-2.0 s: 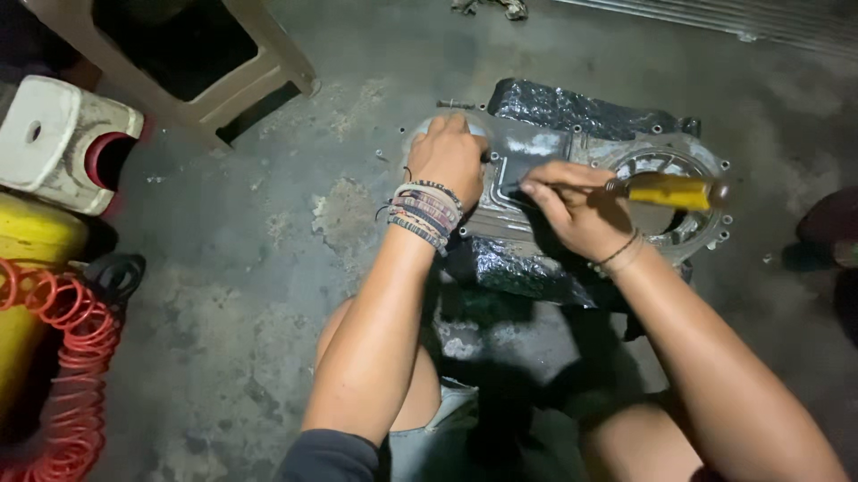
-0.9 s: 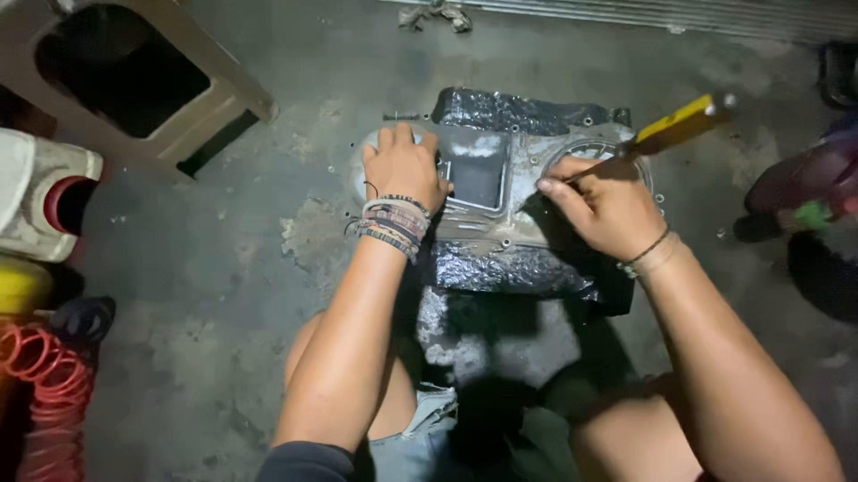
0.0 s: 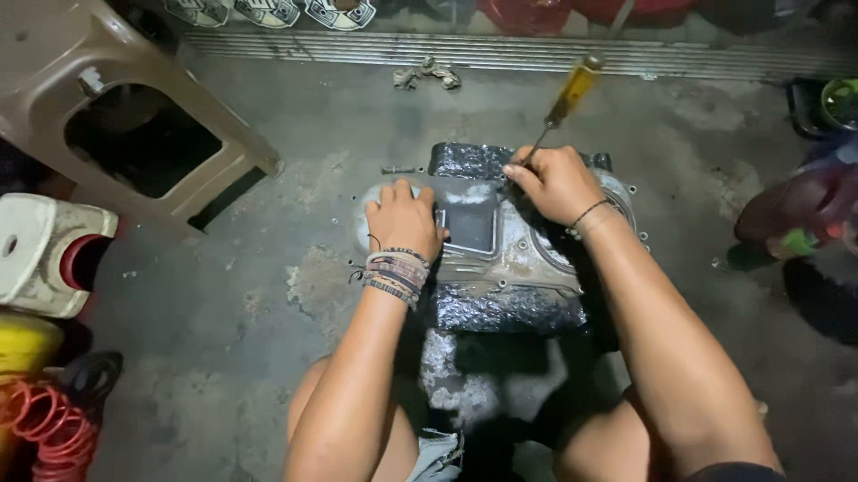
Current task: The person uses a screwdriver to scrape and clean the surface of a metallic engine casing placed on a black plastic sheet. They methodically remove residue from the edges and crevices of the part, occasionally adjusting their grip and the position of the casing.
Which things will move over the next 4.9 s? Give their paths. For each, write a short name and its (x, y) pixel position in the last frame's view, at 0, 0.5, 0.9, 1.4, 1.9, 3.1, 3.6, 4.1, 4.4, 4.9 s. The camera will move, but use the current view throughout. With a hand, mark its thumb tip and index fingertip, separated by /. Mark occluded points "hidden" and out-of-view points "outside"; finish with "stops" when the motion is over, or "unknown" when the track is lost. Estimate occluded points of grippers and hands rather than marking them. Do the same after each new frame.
yellow-handled screwdriver: (555, 118) (558, 125) (561, 125) (586, 125) (572, 160) (680, 149) (750, 215) (692, 194) (736, 219) (737, 233)
metal engine casing: (499, 230) (496, 232) (496, 231) (494, 232) (494, 231) (497, 232) (499, 229) (497, 221) (497, 193) (504, 200)
left hand: (441, 230)/(426, 206) (440, 231)/(426, 205) (441, 233)/(426, 206) (441, 229)/(425, 206) (441, 231)/(426, 205) (445, 223)/(422, 192) (373, 167)/(344, 183) (366, 164)/(344, 186) (333, 144)/(313, 143) (345, 165)/(319, 149)
right hand: (510, 170)/(511, 172) (516, 157)/(526, 158) (517, 160)/(520, 163) (527, 158)/(530, 157) (530, 181)/(525, 176) (610, 157)/(614, 159) (680, 175)/(669, 171) (650, 174)/(642, 177) (696, 156)/(680, 142) (691, 165)/(678, 155)

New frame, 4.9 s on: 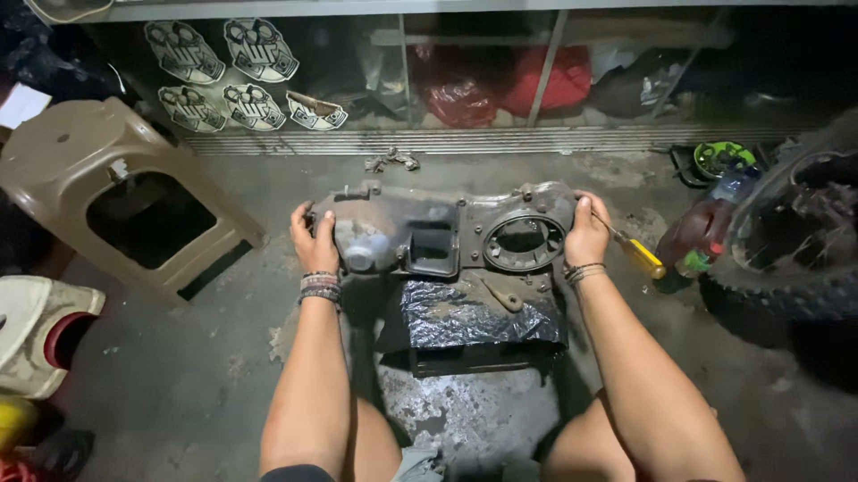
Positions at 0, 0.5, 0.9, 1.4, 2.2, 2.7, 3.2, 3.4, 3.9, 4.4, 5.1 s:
yellow-handled screwdriver: (627, 242) (635, 236) (627, 235) (525, 321) (560, 318) (549, 320) (565, 311) (599, 311) (672, 294) (628, 298) (634, 305)
left hand: (330, 214)/(309, 204) (328, 219)/(300, 197) (453, 223)/(446, 199) (439, 221)/(446, 200) (436, 220)/(443, 202) (434, 222)/(439, 208) stops
right hand: (586, 198)/(576, 192) (580, 199)/(573, 195) (583, 199)/(572, 194) (496, 255)/(482, 251) (550, 251)/(540, 249) (551, 250)/(541, 253) (567, 244)/(552, 248) (587, 249)/(563, 251) (615, 241)/(597, 245) (595, 247)/(574, 251) (594, 240)/(573, 248)

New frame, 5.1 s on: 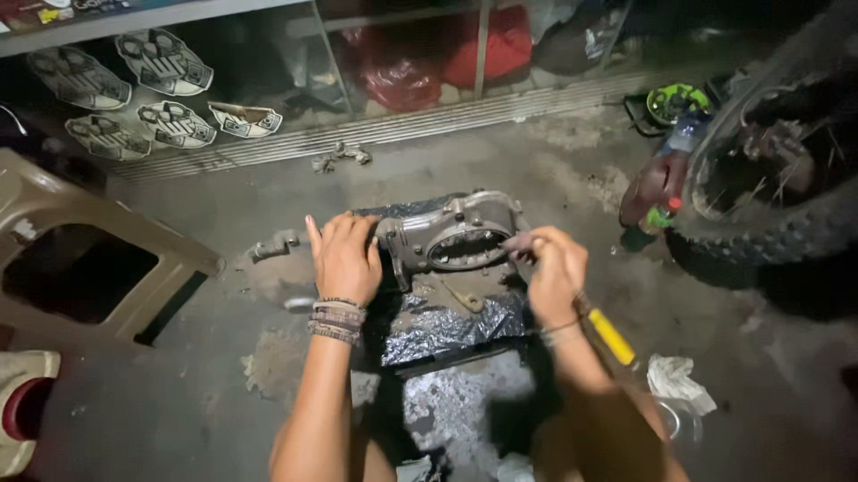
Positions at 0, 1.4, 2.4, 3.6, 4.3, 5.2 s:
yellow-handled screwdriver: (585, 307) (499, 327) (539, 294) (471, 329) (457, 331) (490, 328)
right hand: (536, 243)/(516, 253) (484, 257)/(471, 268) (493, 238)/(473, 246) (447, 259)/(448, 265) (426, 278)/(414, 288) (456, 275)/(455, 279)

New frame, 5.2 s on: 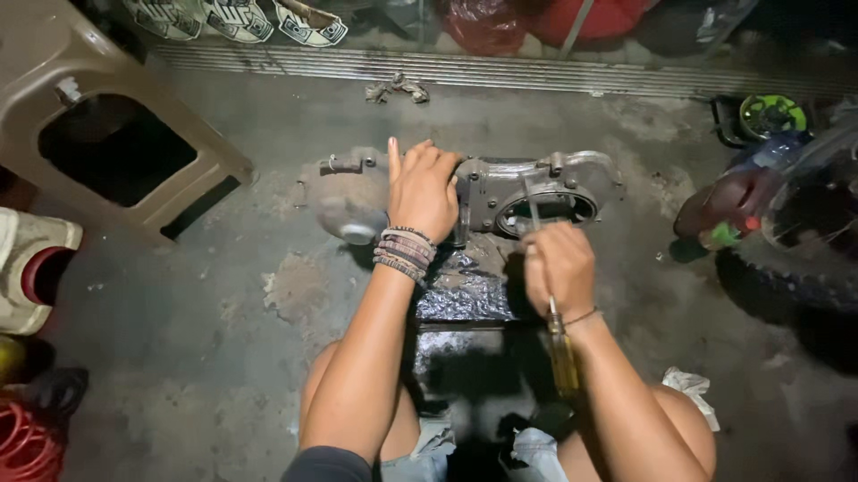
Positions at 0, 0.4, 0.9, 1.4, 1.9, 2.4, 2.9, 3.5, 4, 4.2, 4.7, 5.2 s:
yellow-handled screwdriver: (554, 311) (537, 310) (525, 310) (532, 306) (552, 300) (651, 270) (726, 278) (652, 324) (617, 317) (639, 323) (617, 329) (612, 322)
right hand: (531, 247)/(525, 251) (520, 240)/(515, 244) (508, 245)/(502, 247) (512, 244)/(508, 245) (549, 234)/(539, 237) (594, 204)/(570, 223) (648, 218)/(636, 219) (617, 262)/(605, 265) (589, 269)/(578, 268) (617, 259)/(603, 257) (603, 263)/(587, 266) (590, 267)/(575, 268)

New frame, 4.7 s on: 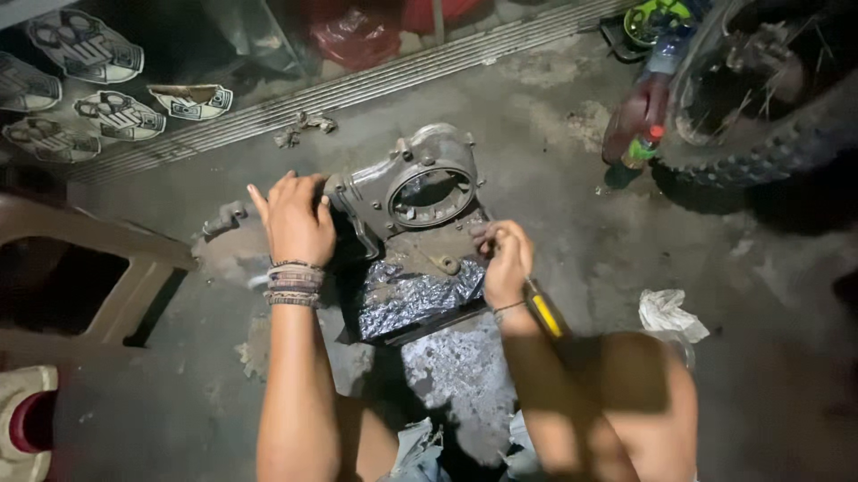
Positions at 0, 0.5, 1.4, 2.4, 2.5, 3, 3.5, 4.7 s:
yellow-handled screwdriver: (531, 288) (534, 281) (488, 286) (520, 258) (509, 265) (464, 282) (445, 287) (464, 277)
right hand: (497, 232)/(484, 240) (497, 237)/(484, 243) (453, 245)/(441, 252) (476, 227)/(466, 233) (463, 235)/(454, 247) (441, 249)/(432, 253) (432, 251)/(428, 253) (425, 238)/(414, 248)

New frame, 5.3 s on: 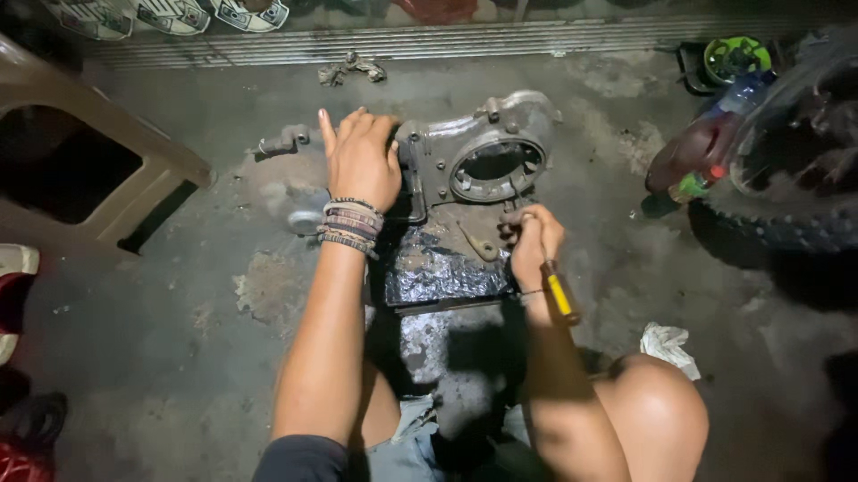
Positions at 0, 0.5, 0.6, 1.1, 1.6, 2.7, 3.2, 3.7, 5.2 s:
yellow-handled screwdriver: (548, 266) (584, 262) (580, 260) (594, 255) (581, 264) (573, 264) (537, 268) (510, 283) (464, 275)
left hand: (395, 145)/(397, 129) (396, 146)/(398, 129) (395, 146)/(398, 130) (395, 146)/(398, 128) (395, 148)/(397, 130) (395, 145)/(398, 133) (398, 146)/(401, 131) (396, 149)/(403, 128) (382, 158)/(391, 124)
right hand: (524, 218)/(510, 225) (542, 212)/(527, 220) (538, 212)/(524, 222) (549, 210)/(537, 217) (542, 211)/(527, 217) (546, 209)/(532, 212) (526, 218)/(517, 219) (462, 216)/(441, 219) (427, 214)/(415, 226)

